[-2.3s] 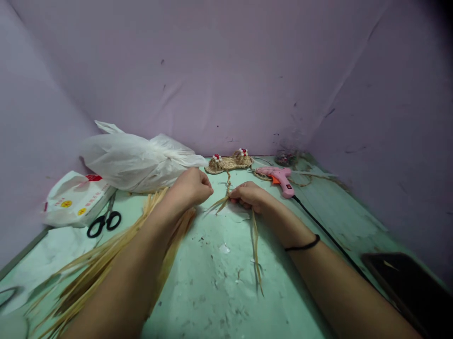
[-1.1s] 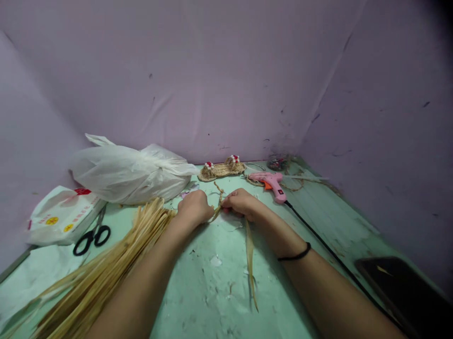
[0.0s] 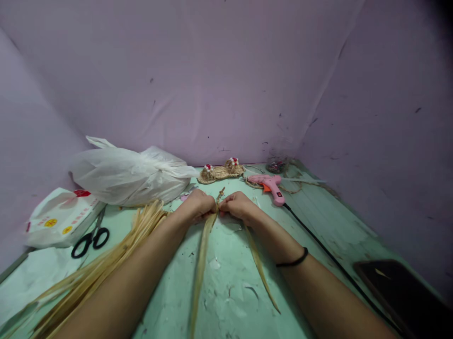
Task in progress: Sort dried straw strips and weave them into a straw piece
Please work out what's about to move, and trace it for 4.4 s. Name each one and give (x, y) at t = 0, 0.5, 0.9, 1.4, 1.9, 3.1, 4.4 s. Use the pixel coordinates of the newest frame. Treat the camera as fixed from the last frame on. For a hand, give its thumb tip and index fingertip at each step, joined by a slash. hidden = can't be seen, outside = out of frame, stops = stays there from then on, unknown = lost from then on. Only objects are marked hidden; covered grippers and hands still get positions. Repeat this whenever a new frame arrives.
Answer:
long dried straw strip: (200, 266) (238, 271) (261, 264) (262, 260) (268, 253) (254, 248) (222, 265)
left hand: (215, 213)/(214, 212) (220, 213)/(219, 215) (222, 209)/(222, 201) (221, 206)/(223, 207) (221, 207)/(222, 209) (217, 214)/(213, 212) (222, 208)/(220, 212)

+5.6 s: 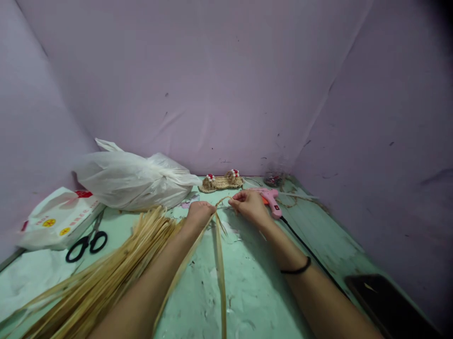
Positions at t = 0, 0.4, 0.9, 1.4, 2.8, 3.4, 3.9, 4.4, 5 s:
long dried straw strip: (222, 273) (224, 274) (216, 276) (210, 273) (210, 273) (211, 277) (209, 276) (209, 278) (197, 271)
right hand: (230, 201)/(232, 204) (233, 207)/(231, 208) (224, 210)/(224, 213) (221, 205)/(216, 205) (218, 207)/(222, 206) (219, 206)/(223, 199) (221, 205)/(226, 196) (220, 206)/(228, 196) (221, 208)/(224, 199)

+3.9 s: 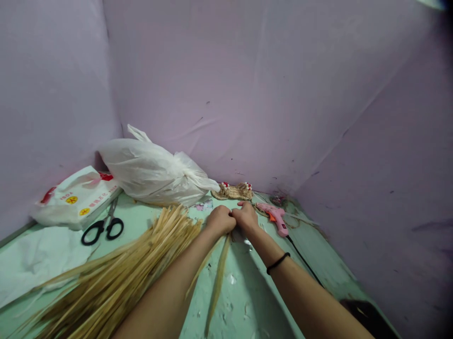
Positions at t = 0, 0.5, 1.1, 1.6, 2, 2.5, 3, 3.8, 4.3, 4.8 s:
long dried straw strip: (219, 281) (218, 282) (206, 274) (209, 279) (206, 280) (207, 271) (204, 272) (200, 275) (208, 281) (210, 278)
left hand: (231, 222)/(232, 223) (230, 223)/(232, 224) (232, 219)/(230, 223) (232, 216)/(231, 218) (236, 215)/(235, 218) (238, 216)/(235, 219) unknown
right hand: (235, 213)/(239, 205) (234, 214)/(240, 205) (236, 216)/(239, 209) (235, 211)/(239, 209) (241, 211)/(241, 208) (242, 215)/(241, 205) (240, 216)/(241, 205) (241, 224)/(237, 217) (238, 218)/(235, 215) (241, 218)/(238, 217)

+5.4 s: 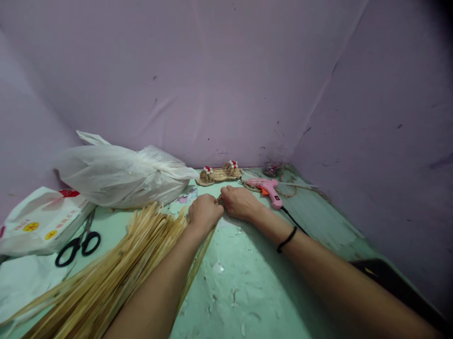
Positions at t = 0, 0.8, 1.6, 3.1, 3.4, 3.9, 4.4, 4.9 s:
long dried straw strip: (196, 266) (202, 278) stops
left hand: (216, 207)/(216, 210) (218, 214)/(217, 211) (216, 209)/(215, 208) (215, 208)/(215, 211) (216, 211)/(217, 215) (223, 208)/(216, 211) (227, 204)/(219, 209) (225, 209)/(220, 212)
right hand: (227, 199)/(225, 197) (231, 193)/(228, 195) (226, 194)/(219, 188) (223, 198)/(221, 198) (226, 200)/(225, 202) (234, 197)/(232, 201) (224, 217)/(228, 217) (225, 219)/(223, 210)

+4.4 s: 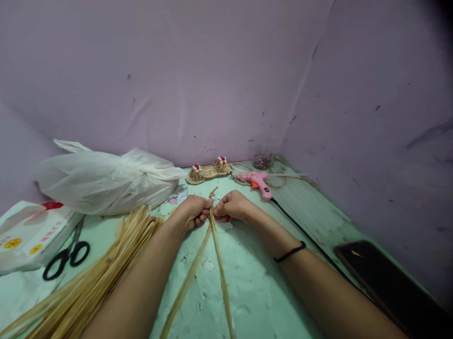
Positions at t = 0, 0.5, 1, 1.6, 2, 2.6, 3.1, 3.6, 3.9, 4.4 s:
left hand: (216, 202)/(208, 208) (214, 207)/(209, 210) (211, 209)/(208, 210) (208, 211)/(209, 212) (208, 212)/(210, 212) (216, 204)/(205, 208) (206, 206)/(202, 208) (207, 213)/(207, 213) stops
right hand: (213, 215)/(217, 214) (214, 217)/(213, 208) (220, 217)/(214, 207) (209, 204)/(213, 206) (209, 205)/(212, 207) (209, 205)/(210, 206) (211, 200)/(214, 207) (212, 207)/(212, 208) (214, 210)/(212, 207) (212, 211)/(214, 206)

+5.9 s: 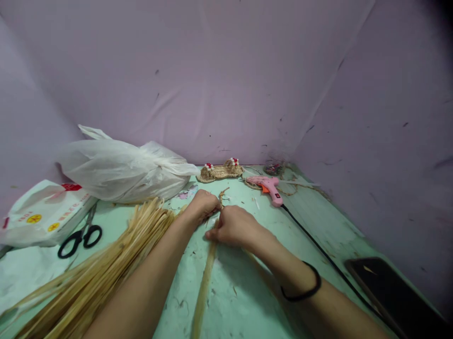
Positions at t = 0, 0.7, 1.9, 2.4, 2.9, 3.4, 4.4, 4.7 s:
long dried straw strip: (205, 284) (270, 226) (289, 227) (265, 257) (254, 276) (256, 265) (225, 232) (225, 233)
right hand: (212, 233)/(222, 234) (236, 205)/(232, 206) (232, 209)/(229, 213) (226, 214)/(224, 217) (227, 218)/(221, 219) (224, 212)/(222, 208) stops

